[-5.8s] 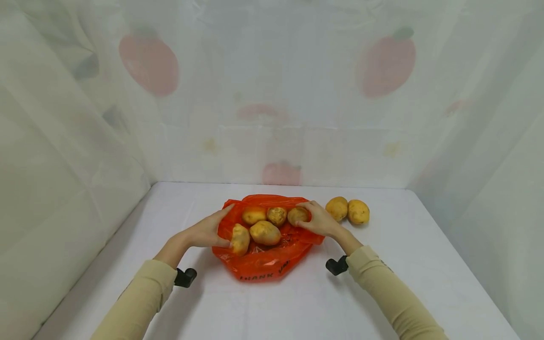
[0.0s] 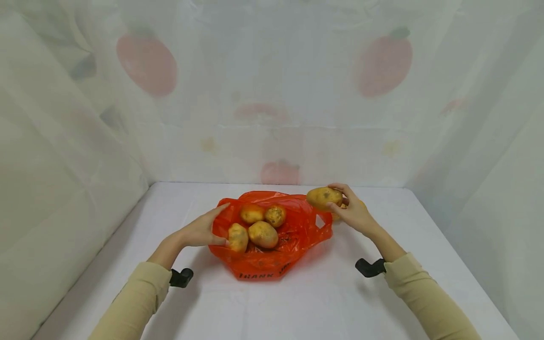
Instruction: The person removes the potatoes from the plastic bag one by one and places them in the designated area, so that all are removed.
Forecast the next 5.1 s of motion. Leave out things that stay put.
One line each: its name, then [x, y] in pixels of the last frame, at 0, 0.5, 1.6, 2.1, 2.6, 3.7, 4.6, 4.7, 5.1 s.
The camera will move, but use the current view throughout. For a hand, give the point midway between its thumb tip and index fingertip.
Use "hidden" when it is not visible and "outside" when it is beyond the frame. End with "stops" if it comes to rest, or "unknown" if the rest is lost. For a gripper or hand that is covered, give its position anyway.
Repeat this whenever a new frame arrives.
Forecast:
yellow potato with dark spots: [325, 198] [338, 196] [363, 196] [371, 197] [376, 200] [381, 208] stops
right hand: [322, 197] [338, 194] [365, 193] [373, 195] [379, 197] [383, 204] [384, 209] stops

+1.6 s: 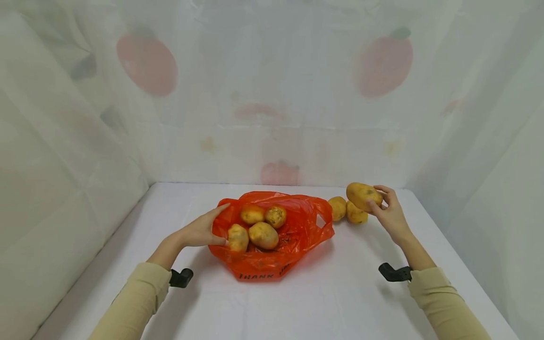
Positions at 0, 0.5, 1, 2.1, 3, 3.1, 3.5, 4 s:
yellow potato with dark spots: [364, 197] [372, 198] [376, 200] [381, 209] [379, 211] stops
right hand: [366, 194] [374, 196] [380, 198] [384, 205] [384, 210] stops

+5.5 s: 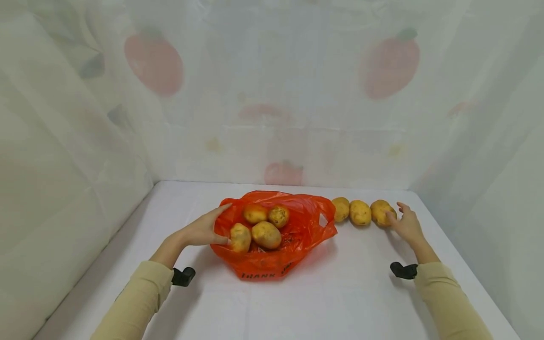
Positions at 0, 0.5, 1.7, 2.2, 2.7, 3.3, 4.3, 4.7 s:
right hand: [389, 209] [385, 202] [350, 195] [330, 200] [315, 206] [301, 210] [279, 222] [273, 227]

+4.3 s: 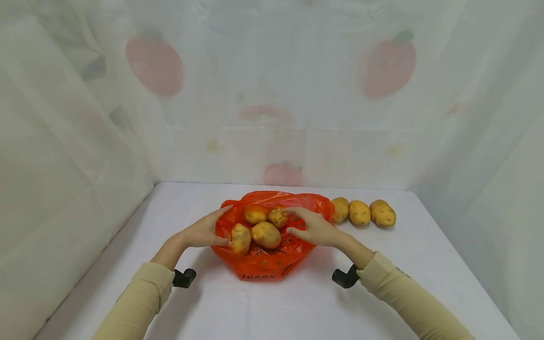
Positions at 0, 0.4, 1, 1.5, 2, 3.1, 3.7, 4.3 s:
right hand: [279, 222] [273, 227] [268, 233] [267, 232] [264, 232] stops

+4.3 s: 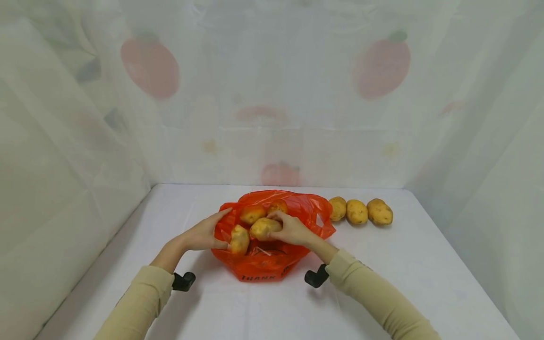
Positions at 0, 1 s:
large oval yellow potato: [266, 230] [280, 219]
right hand: [261, 227] [276, 217]

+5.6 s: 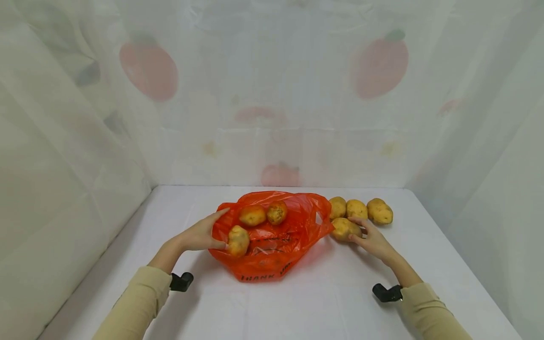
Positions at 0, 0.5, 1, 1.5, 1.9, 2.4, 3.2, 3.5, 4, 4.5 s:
right hand: [344, 229] [345, 228] [348, 226] [349, 215] [343, 211] [330, 212] [302, 217] [291, 219] [273, 221] [258, 225]

